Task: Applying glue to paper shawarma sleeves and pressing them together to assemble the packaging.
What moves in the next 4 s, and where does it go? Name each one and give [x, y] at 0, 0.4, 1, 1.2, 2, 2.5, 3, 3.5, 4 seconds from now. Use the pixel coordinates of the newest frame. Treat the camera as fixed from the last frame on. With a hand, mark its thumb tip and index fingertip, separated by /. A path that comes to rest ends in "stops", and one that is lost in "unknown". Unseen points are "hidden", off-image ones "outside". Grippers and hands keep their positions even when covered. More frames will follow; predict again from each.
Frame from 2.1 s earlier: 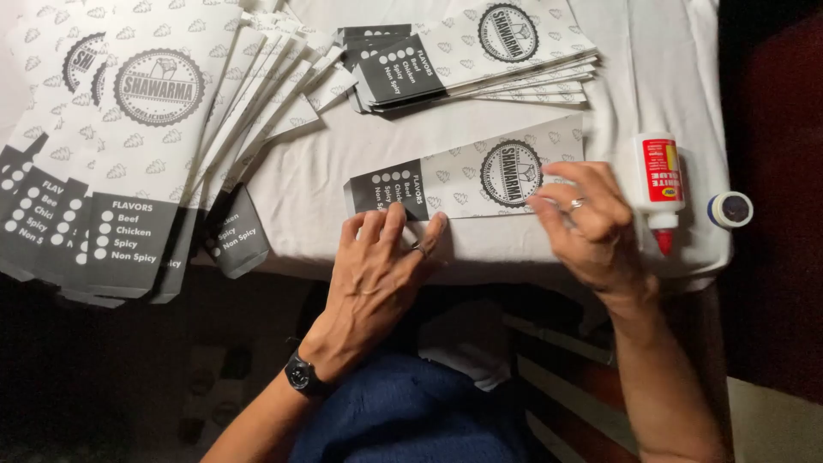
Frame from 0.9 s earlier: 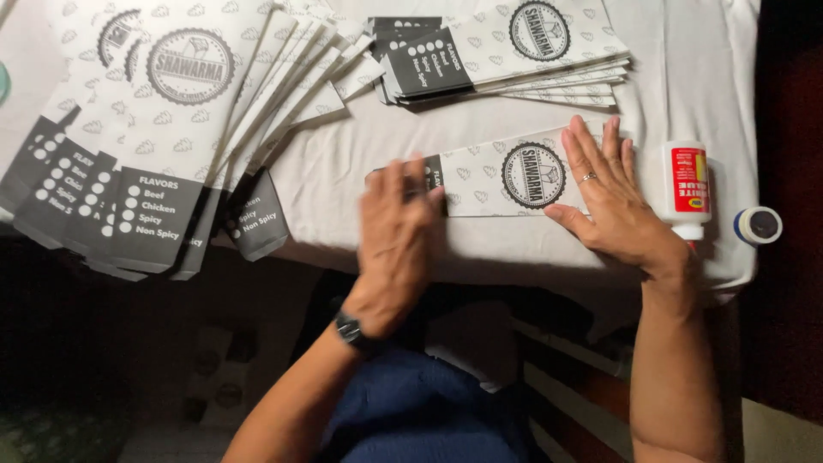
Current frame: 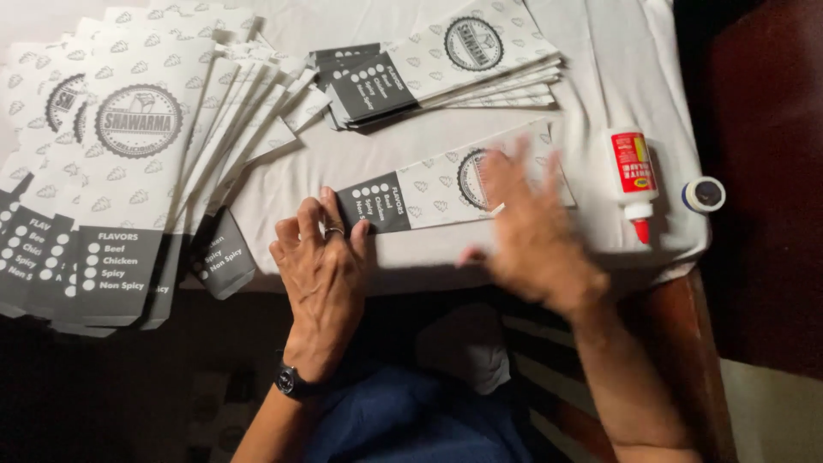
white glue bottle with red label: [633, 175] [633, 175] [633, 175] [633, 175] [721, 153] [625, 162] [581, 170] [455, 176] [629, 177]
printed paper shawarma sleeve: [453, 186] [450, 188] [353, 214] [118, 159] [107, 189] stops
printed paper shawarma sleeve: [440, 59] [440, 59] [441, 59] [447, 95] [467, 172] [470, 170] [468, 167] [475, 149] [461, 170]
left hand: [364, 224]/[324, 189] [333, 227]/[305, 178] [277, 237]/[260, 191] [55, 204]/outside [419, 209]/[432, 203] [401, 172]/[396, 184] [403, 171]/[389, 180] [403, 172]/[401, 172] [461, 251]/[453, 190]
right hand: [456, 263]/[484, 158] [529, 260]/[574, 183] [500, 95]/[465, 58] [492, 114]/[466, 114] [707, 176]/[709, 166] [614, 166]/[662, 182] [565, 176]/[591, 172] [431, 193]/[455, 175] [636, 165]/[644, 143]

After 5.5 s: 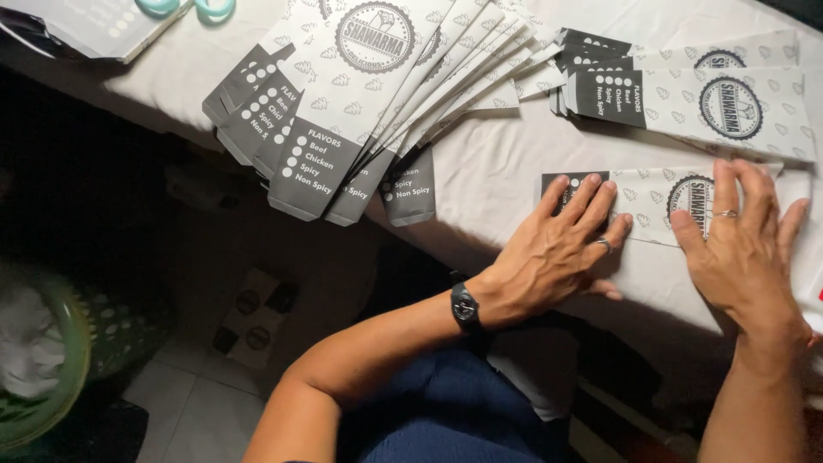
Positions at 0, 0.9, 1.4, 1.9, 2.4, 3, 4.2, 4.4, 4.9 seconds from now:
white glue bottle with red label: [817, 296] [817, 296] [817, 296] [817, 296] [817, 296] outside outside [785, 284] [596, 229]
printed paper shawarma sleeve: [658, 206] [657, 196] [656, 199] [661, 206] [437, 58] [405, 71] stops
printed paper shawarma sleeve: [692, 103] [692, 103] [692, 103] [692, 103] [671, 156] [649, 223] [666, 214] [656, 206] [654, 194]
left hand: [618, 297]/[625, 214] [661, 229]/[673, 174] [664, 228]/[678, 173] [645, 252]/[664, 218] [404, 29]/[407, 3] [598, 253]/[595, 236] [608, 192]/[576, 204] [606, 186]/[587, 204] [593, 186]/[576, 197]
right hand: [676, 216]/[719, 164] [668, 244]/[692, 166] [693, 221]/[737, 177] [809, 178]/outside [749, 198]/[699, 173] [819, 290]/outside outside [781, 290]/outside [609, 239]/[655, 237]

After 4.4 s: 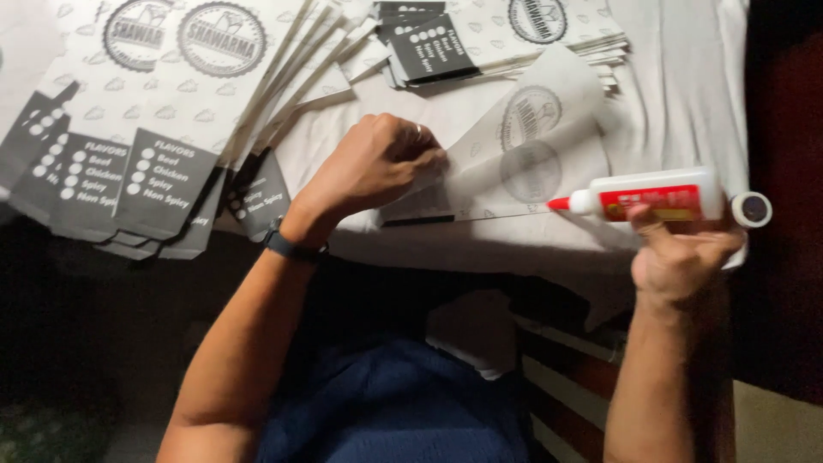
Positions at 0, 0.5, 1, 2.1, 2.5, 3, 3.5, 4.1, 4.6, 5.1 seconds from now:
white glue bottle with red label: [643, 198] [468, 195] [665, 180] [665, 180] [662, 177] [741, 182] [672, 170] [563, 182] [628, 156] [672, 178]
printed paper shawarma sleeve: [495, 161] [493, 150] [498, 179] [208, 77] [187, 71] stops
printed paper shawarma sleeve: [502, 28] [502, 28] [502, 28] [506, 56] [497, 151] [502, 159] [512, 158] [505, 154] [499, 158] [496, 159]
left hand: [441, 154]/[435, 175] [434, 157]/[427, 171] [451, 225]/[488, 197] [139, 63]/[88, 14] [350, 146]/[387, 120] [452, 187]/[454, 199] [452, 146]/[433, 162] [456, 144]/[453, 146] [463, 171]/[467, 175] [476, 232]/[480, 189]
right hand: [640, 205]/[711, 206] [481, 201]/[520, 187] [671, 180]/[722, 144] [525, 80]/[498, 75] [655, 178]/[677, 149] [749, 183]/[754, 173] [668, 171]/[717, 169] [538, 188]/[595, 169] [637, 157]/[674, 186] [491, 258]/[506, 178]

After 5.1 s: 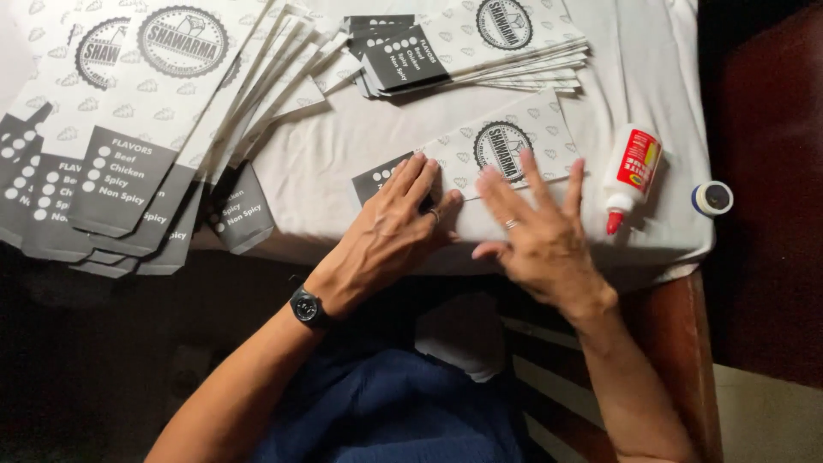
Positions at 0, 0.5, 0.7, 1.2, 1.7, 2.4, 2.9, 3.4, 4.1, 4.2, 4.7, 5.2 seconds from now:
white glue bottle with red label: [633, 172] [633, 172] [633, 172] [633, 172] [670, 162] [636, 172] [620, 170] [455, 195] [642, 164] stops
printed paper shawarma sleeve: [468, 162] [447, 182] [420, 184] [189, 83] [199, 79] stops
printed paper shawarma sleeve: [469, 39] [469, 39] [469, 39] [464, 167] [476, 172] [483, 159] [481, 161] [487, 154] [460, 175] [453, 173] stops
left hand: [454, 233]/[455, 192] [421, 228]/[421, 216] [363, 223]/[371, 179] [167, 86]/[141, 68] [444, 202]/[436, 205] [441, 148]/[423, 158] [437, 141]/[417, 154] [437, 158]/[430, 152] [434, 203]/[431, 211] [431, 200]/[433, 204] [418, 207]/[433, 198] [430, 234]/[424, 213]
right hand: [469, 257]/[479, 180] [568, 137]/[573, 128] [520, 92]/[507, 40] [492, 200]/[476, 191] [659, 171]/[671, 167] [629, 175]/[675, 184] [621, 175]/[673, 187] [449, 216]/[477, 188] [566, 198]/[559, 189] [559, 193]/[555, 186] [458, 277]/[468, 187] [577, 181]/[592, 189]

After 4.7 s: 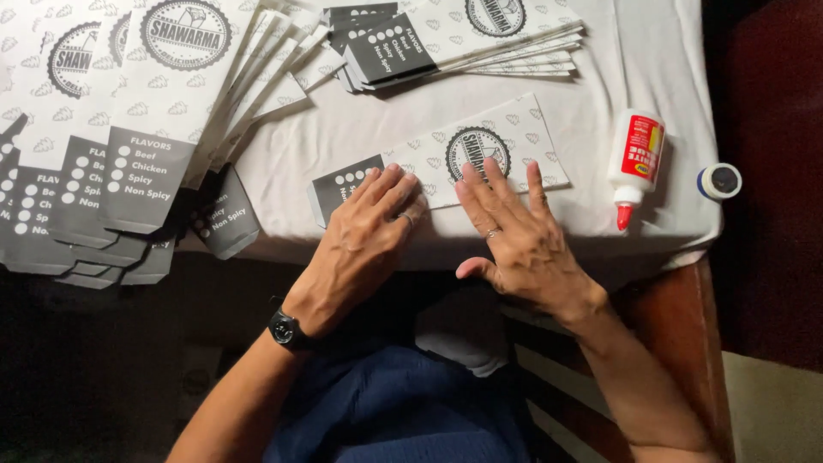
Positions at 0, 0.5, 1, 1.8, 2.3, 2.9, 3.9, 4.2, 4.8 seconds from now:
printed paper shawarma sleeve: [441, 170] [440, 170] [184, 92] [111, 75] stops
printed paper shawarma sleeve: [459, 27] [459, 27] [459, 23] [478, 149] [477, 161] [476, 158] [466, 158] stops
left hand: [406, 208]/[421, 198] [420, 234]/[413, 213] [115, 104]/[58, 55] [443, 192]/[439, 202] [414, 164]/[416, 171] [416, 161]/[417, 164] [460, 234]/[458, 192] [449, 222]/[458, 189] [392, 248]/[371, 206]
right hand: [450, 278]/[457, 185] [573, 172]/[589, 181] [475, 64]/[454, 26] [647, 167]/[653, 152] [636, 161]/[668, 167] [638, 158]/[693, 165] [650, 151]/[684, 129] [559, 210]/[508, 161] [589, 179]/[580, 145]

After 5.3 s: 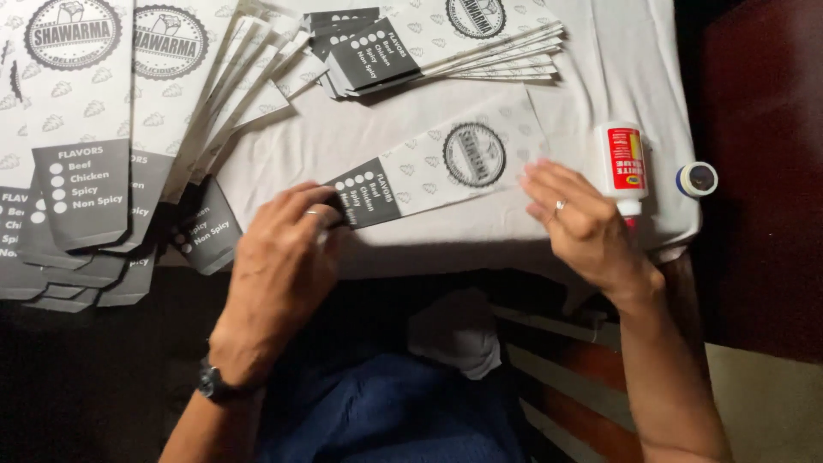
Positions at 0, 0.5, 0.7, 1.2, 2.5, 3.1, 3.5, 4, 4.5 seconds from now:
white glue bottle with red label: [625, 170] [625, 170] [625, 170] [625, 170] [625, 170] [625, 170] [625, 170] [625, 170] [646, 169]
printed paper shawarma sleeve: [440, 170] [427, 174] [429, 174] [432, 172] [436, 179] [432, 184] [433, 203] [114, 106] [114, 103]
printed paper shawarma sleeve: [441, 30] [441, 30] [441, 30] [441, 30] [441, 30] [441, 30] [452, 36] [476, 179] [481, 172]
left hand: [338, 232]/[340, 214] [437, 213]/[444, 207] [443, 208]/[449, 204] [447, 205]/[449, 203] [447, 189]/[428, 146] [444, 236]/[356, 162] [379, 235]/[381, 195] [66, 110]/[50, 88] [440, 221]/[450, 205]
right hand: [530, 203]/[521, 177] [533, 195]/[531, 192] [533, 198]/[530, 195] [538, 196]/[533, 198] [497, 199]/[506, 127] [505, 184]/[509, 106] [477, 72]/[456, 42] [530, 195]/[524, 176] [643, 168]/[648, 158]

